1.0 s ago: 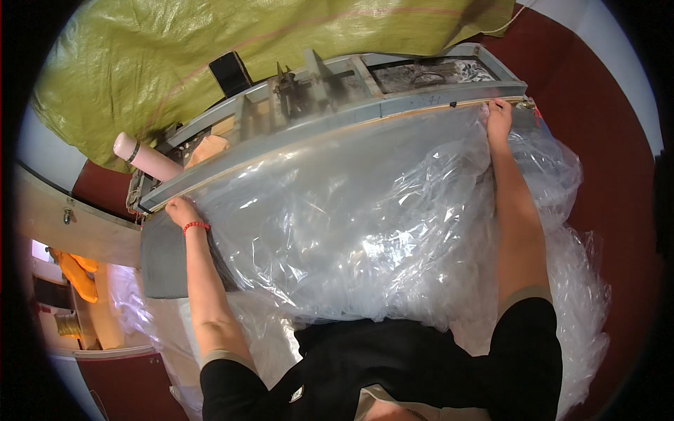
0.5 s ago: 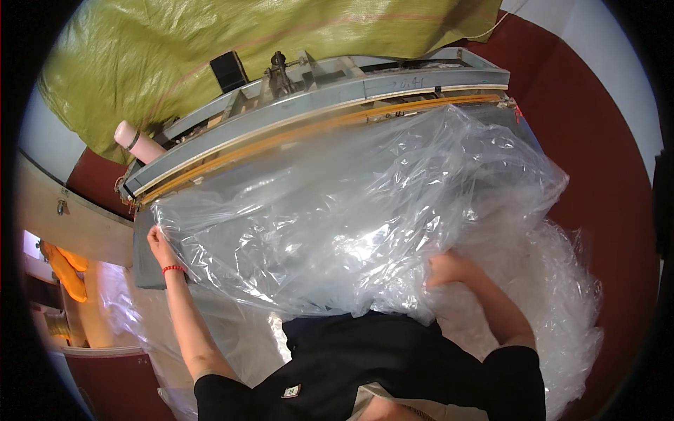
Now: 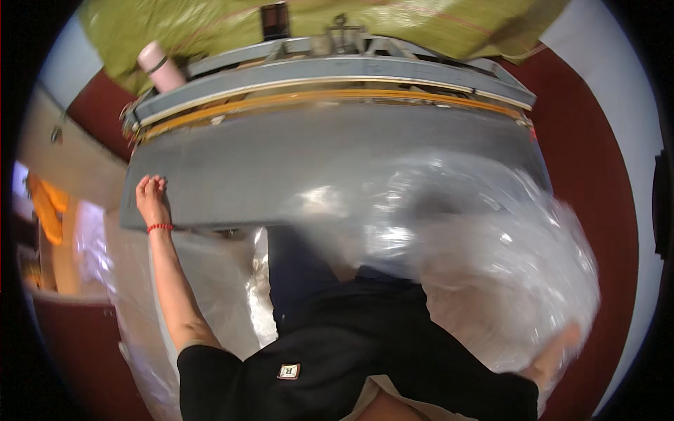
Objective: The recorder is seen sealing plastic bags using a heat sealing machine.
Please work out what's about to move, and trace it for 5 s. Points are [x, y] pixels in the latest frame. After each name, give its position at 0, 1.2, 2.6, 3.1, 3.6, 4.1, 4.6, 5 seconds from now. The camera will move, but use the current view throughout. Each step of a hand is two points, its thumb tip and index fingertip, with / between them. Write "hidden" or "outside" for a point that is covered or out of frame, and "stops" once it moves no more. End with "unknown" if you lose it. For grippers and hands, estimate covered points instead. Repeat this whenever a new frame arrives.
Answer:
clear plastic bag: [484, 253] [468, 279] stops
clear plastic bag: hidden [212, 298] [303, 250] [305, 215] [308, 234] [302, 215] [341, 207] [344, 201]
left hand: [151, 179]/[148, 176] [241, 280]/[239, 280] [274, 191]/[279, 189] [211, 181]/[207, 168] [104, 211]/[106, 203] [158, 174]/[146, 164] [172, 153]/[165, 143] [137, 175]/[130, 166]
right hand: [559, 304]/[559, 308] [318, 231]/[308, 215] [537, 197]/[536, 188] [464, 205]/[453, 206] [564, 182]/[562, 176] [516, 165]/[514, 168] [555, 126]/[560, 121] [501, 160]/[515, 149]

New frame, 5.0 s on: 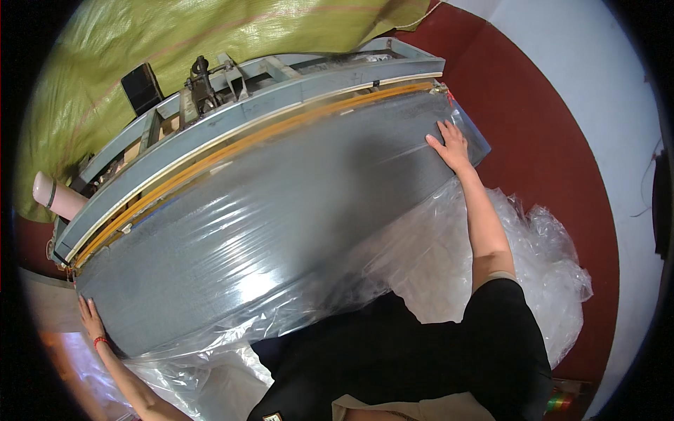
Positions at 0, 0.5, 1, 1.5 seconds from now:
clear plastic bag: [284, 232] [241, 260] [232, 245] [232, 245]
left hand: [90, 302]/[80, 295] [85, 339]/[78, 337] outside outside
right hand: [427, 141]/[438, 122] [418, 116]/[426, 99] [409, 76]/[415, 63] [390, 85]/[392, 71]

